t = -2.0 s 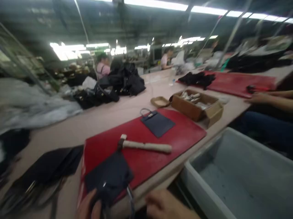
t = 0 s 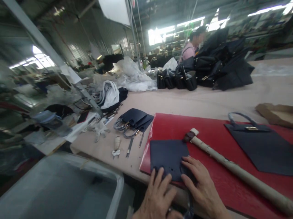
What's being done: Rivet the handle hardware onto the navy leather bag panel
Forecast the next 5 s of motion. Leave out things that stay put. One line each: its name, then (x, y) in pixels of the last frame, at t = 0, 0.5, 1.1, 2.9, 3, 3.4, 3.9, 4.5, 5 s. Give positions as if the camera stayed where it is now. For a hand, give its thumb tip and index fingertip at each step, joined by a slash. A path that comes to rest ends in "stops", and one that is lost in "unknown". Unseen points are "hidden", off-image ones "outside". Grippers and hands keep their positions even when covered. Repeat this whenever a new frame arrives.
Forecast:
navy leather bag panel with handle: (168, 158) (166, 155) (163, 143) (142, 117) stops
navy leather bag panel with handle and gold clasp: (263, 148) (263, 148) (263, 148) (280, 153) (270, 151) (278, 152) (208, 121) (187, 142) (187, 147)
hammer with tape-wrapped handle: (231, 167) (231, 167) (231, 167) (231, 167) (231, 167) (231, 167) (231, 167) (241, 173) (260, 170)
left hand: (177, 204)/(173, 185) (157, 199)/(168, 198) (130, 155)/(130, 155) unknown
right hand: (183, 174)/(182, 162) (204, 169)/(195, 160) (203, 169)/(195, 162) (243, 140)/(244, 135) (241, 135)/(245, 130) (228, 124)/(230, 122) (211, 137)/(204, 136) (228, 167)/(222, 158) (250, 171)/(252, 162)

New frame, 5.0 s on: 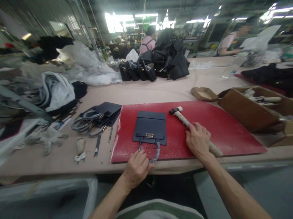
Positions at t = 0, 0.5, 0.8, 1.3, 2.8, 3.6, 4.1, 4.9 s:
navy leather bag panel with handle and gold clasp: (151, 127) (150, 128) (149, 128) (150, 129) (153, 136) (156, 142) stops
tape-wrapped two-prong punch: (81, 149) (81, 149) (81, 149) hidden (132, 142) (132, 144) (128, 148) (130, 148)
left hand: (152, 164)/(148, 162) (163, 177)/(158, 171) (116, 151)/(117, 149) unknown
right hand: (187, 131)/(188, 125) (151, 145)/(149, 136) (150, 145)/(149, 135) (150, 148)/(148, 136) (170, 168)/(164, 168) (149, 165)/(147, 169) (148, 165)/(144, 158) (148, 164)/(143, 160)

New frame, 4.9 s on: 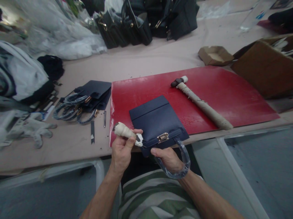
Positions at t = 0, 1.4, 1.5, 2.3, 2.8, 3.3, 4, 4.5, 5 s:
navy leather bag panel with handle and gold clasp: (157, 123) hidden hidden hidden (153, 114) stops
hammer with tape-wrapped handle: (200, 103) (200, 103) (200, 103) (200, 103) (200, 103) (203, 99) (232, 75) (203, 114) (212, 114)
tape-wrapped two-prong punch: (128, 133) (129, 128) (128, 120) (135, 124) (137, 124) (141, 122) (141, 122) (140, 124) (137, 126)
left hand: (133, 137)/(134, 132) (136, 132)/(138, 126) (135, 125)/(136, 119) (139, 127)/(141, 121) (142, 128)/(142, 123) (143, 128)/(144, 125) (142, 128)/(144, 126) (142, 128)/(143, 126) (141, 129)/(142, 121)

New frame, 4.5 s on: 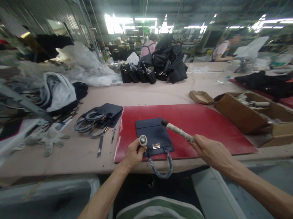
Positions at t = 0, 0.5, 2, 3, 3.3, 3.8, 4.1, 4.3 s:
navy leather bag panel with handle and gold clasp: (153, 136) (153, 134) (153, 143) (149, 142) (150, 143) (150, 141) (150, 139) (147, 134)
hammer with tape-wrapped handle: (191, 139) (198, 140) stops
tape-wrapped two-prong punch: (143, 142) (140, 143) (149, 140) (146, 142) (147, 142) (148, 141) (150, 138) (149, 131)
left hand: (144, 146)/(145, 144) (143, 147)/(144, 140) (154, 144)/(155, 143) (152, 147)/(152, 144) (153, 146)/(153, 144) (155, 146)/(154, 143) (155, 143)/(155, 140) (153, 137)/(154, 136)
right hand: (191, 142)/(195, 144) (163, 155)/(166, 147) (164, 160)/(159, 162) (159, 159)/(155, 162) (157, 163)/(156, 166) (159, 159)/(156, 164) (158, 154)/(156, 160) (156, 149)/(154, 151)

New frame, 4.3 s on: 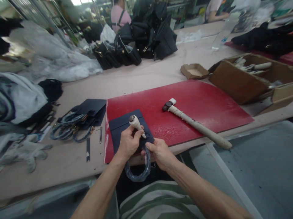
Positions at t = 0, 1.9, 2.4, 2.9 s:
navy leather bag panel with handle and gold clasp: (129, 131) (102, 135) (102, 135) (115, 133)
tape-wrapped two-prong punch: (136, 125) (138, 132) (141, 132) (143, 131)
left hand: (142, 130)/(143, 128) (146, 137)/(147, 137) unknown

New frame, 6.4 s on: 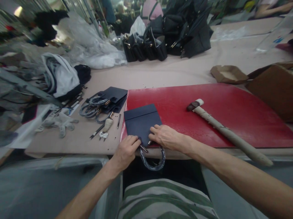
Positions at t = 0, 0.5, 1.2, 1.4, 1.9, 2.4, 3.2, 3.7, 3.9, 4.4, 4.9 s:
navy leather bag panel with handle and gold clasp: (144, 124) (143, 127) (145, 126) (146, 125) (145, 125) (145, 124) (147, 121) (148, 118) stops
flat dark metal chisel: (97, 131) (97, 131) (97, 131) (97, 131) (100, 127) (102, 124) (120, 126) (137, 127) stops
left hand: (135, 145)/(141, 143) (131, 148)/(139, 146) (131, 145)/(136, 138) (110, 134)/(113, 130) (108, 127)/(106, 130) (101, 130)/(99, 131) (121, 129)/(118, 128) (137, 133)/(135, 130) (137, 134)/(135, 132) (133, 131)/(131, 129) (136, 133)/(134, 130)
right hand: (154, 139)/(153, 139) (161, 140)/(162, 144) (157, 145)/(155, 136) (156, 143)/(155, 134) (155, 142)/(155, 134) (156, 143)/(155, 134) stops

